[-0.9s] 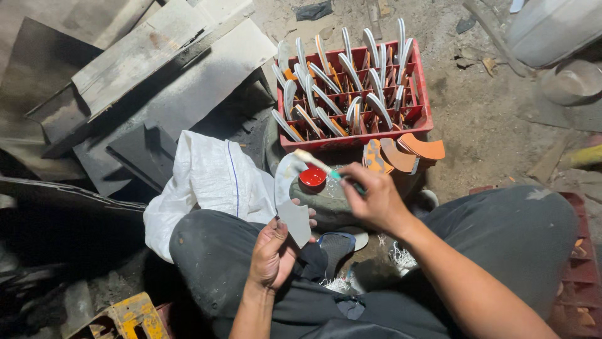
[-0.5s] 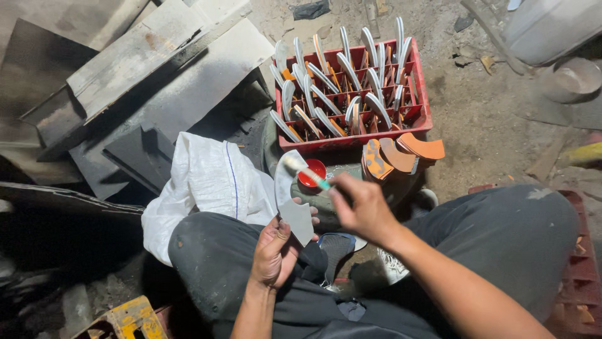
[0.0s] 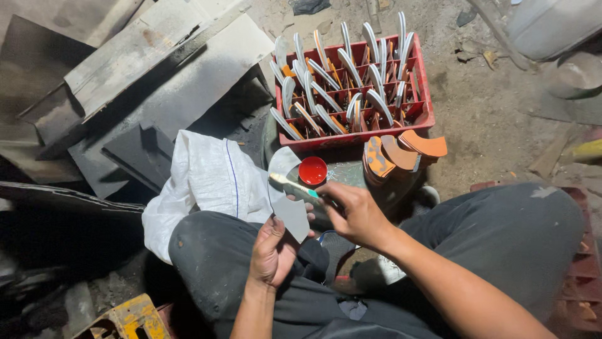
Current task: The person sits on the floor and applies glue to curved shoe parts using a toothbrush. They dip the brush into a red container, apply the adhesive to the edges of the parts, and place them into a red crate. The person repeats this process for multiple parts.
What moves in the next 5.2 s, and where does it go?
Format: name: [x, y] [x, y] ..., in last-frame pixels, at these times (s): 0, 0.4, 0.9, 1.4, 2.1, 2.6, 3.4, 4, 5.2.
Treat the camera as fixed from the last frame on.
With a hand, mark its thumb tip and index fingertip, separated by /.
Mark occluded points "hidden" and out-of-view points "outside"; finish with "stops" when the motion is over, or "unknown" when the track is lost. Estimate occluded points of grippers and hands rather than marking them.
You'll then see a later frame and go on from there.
white and green toothbrush: [302, 189] [334, 156] [329, 157] [322, 175] [329, 161] [321, 182] [324, 192] [330, 166] [320, 173]
left hand: [278, 218]/[293, 197] [283, 221]/[299, 201] [280, 216]/[297, 198] [280, 218]/[299, 202] [273, 211]/[292, 197] [276, 211]/[298, 200] [280, 214]/[302, 208] [284, 218]/[303, 202] [286, 218]/[289, 200]
right hand: [328, 202]/[323, 192] [346, 175]/[346, 168] [345, 174]/[345, 168] [349, 190]/[342, 178] [345, 175]/[343, 169] [350, 193]/[341, 183] [354, 198]/[345, 187] [348, 179]/[348, 175] [336, 178]/[332, 172]

